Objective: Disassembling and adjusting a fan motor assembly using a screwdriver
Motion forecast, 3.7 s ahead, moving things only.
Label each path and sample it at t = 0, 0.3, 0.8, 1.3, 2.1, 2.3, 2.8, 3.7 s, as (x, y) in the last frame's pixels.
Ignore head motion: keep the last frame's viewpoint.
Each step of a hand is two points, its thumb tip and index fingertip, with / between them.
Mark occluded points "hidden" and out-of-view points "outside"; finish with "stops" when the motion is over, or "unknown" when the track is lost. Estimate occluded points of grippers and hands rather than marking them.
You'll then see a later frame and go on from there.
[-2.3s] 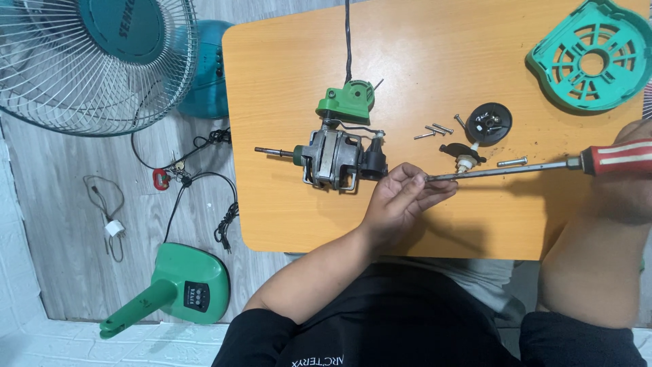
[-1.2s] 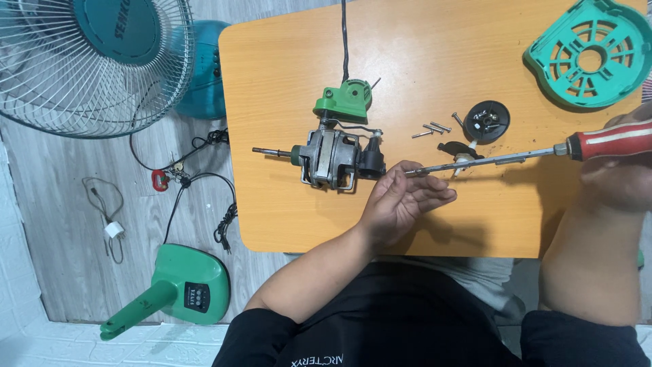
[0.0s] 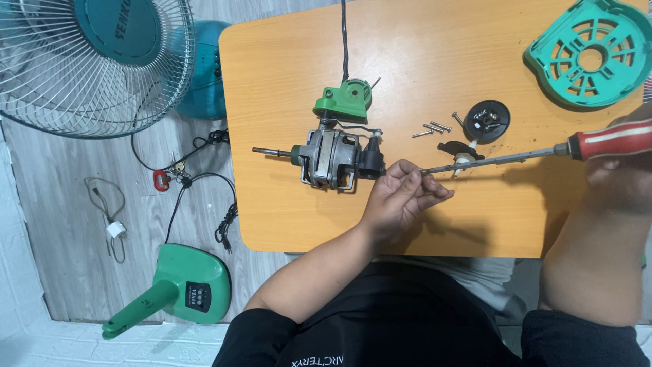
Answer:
screwdriver with red flag-pattern handle: (562, 149) (556, 145) (564, 131) (558, 128) (559, 128) (559, 128) (569, 126) (568, 122)
fan motor assembly with green bracket: (333, 158) (333, 158) (333, 158) (337, 153) (329, 147) (327, 147) (265, 136) (266, 134)
small screw: (421, 172) (412, 173) (408, 159) (407, 158) (407, 158) (408, 158) (414, 156) (417, 150)
left hand: (413, 177)/(418, 175) (421, 190)/(431, 178) (384, 188)/(371, 155) (361, 166)/(366, 144) (360, 154)/(342, 133) (350, 155)/(339, 132) (277, 166)/(239, 109) (252, 165)/(230, 104)
right hand: outside/(640, 134) outside/(642, 115) outside/(639, 112) outside/(640, 88) outside/(637, 82) outside/(635, 86) outside/(634, 103) outside/(626, 107)

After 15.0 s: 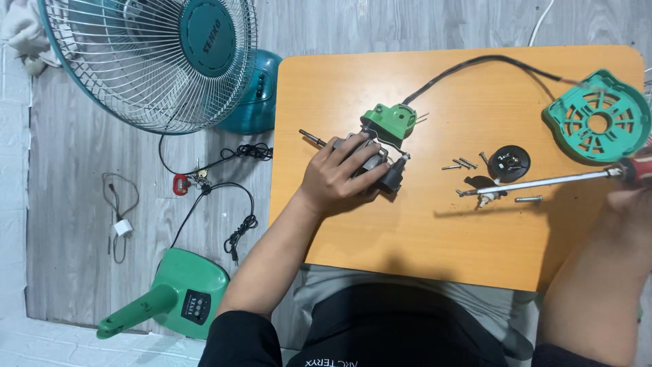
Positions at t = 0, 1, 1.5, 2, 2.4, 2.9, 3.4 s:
screwdriver with red flag-pattern handle: (614, 171) (566, 169) (568, 174) (563, 175) (552, 170) (559, 162) (558, 157)
small screw: (459, 193) (437, 189) (442, 189) (438, 184) (429, 182) (423, 180) (425, 172)
left hand: (381, 177)/(387, 162) (430, 197)/(433, 164) (441, 201)/(442, 179) (435, 193)/(432, 187) (429, 189)/(425, 187) (428, 196)/(424, 162) (389, 178)/(394, 155)
right hand: outside/(637, 147) outside outside outside/(647, 151) outside/(640, 145) outside/(627, 139) (645, 147)/(633, 138)

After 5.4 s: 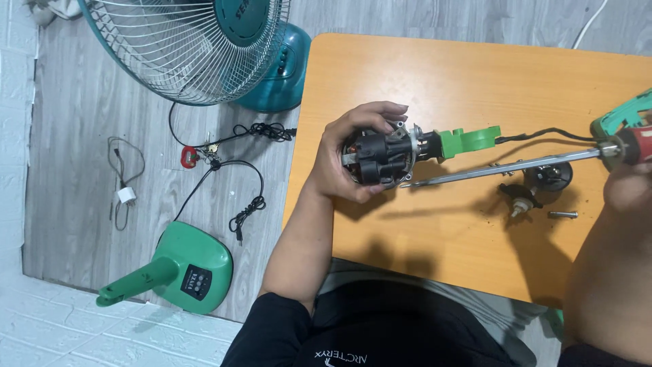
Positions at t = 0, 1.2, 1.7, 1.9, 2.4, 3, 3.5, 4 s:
screwdriver with red flag-pattern handle: (607, 150) hidden (517, 164) (509, 169) (457, 201) (453, 201) (465, 169) (477, 184)
fan motor assembly with green bracket: (382, 155) (381, 163) (389, 157) (390, 154) (381, 150) (380, 148) (394, 149) (394, 151)
left hand: (390, 195)/(390, 133) (391, 202)/(403, 136) (393, 189)/(405, 131) (395, 184)/(405, 127) (397, 180)/(408, 120) (398, 177)/(406, 115) (398, 175)/(405, 120) (395, 180)/(403, 123)

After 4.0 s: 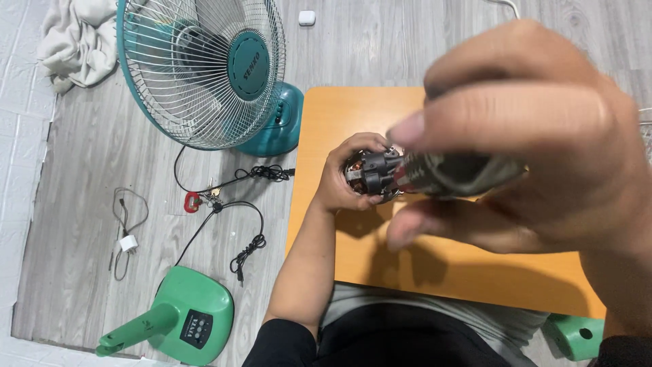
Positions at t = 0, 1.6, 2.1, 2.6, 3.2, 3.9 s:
screwdriver with red flag-pattern handle: (428, 173) hidden (447, 169) (452, 170) (443, 164) (498, 164)
fan motor assembly with green bracket: (375, 172) (382, 178) (381, 178) (386, 175) (383, 175) (394, 174)
left hand: (379, 200)/(381, 152) (384, 205)/(389, 158) (382, 204)/(391, 156) (386, 200)/(393, 152) (387, 200)/(391, 153) (397, 201)/(402, 153)

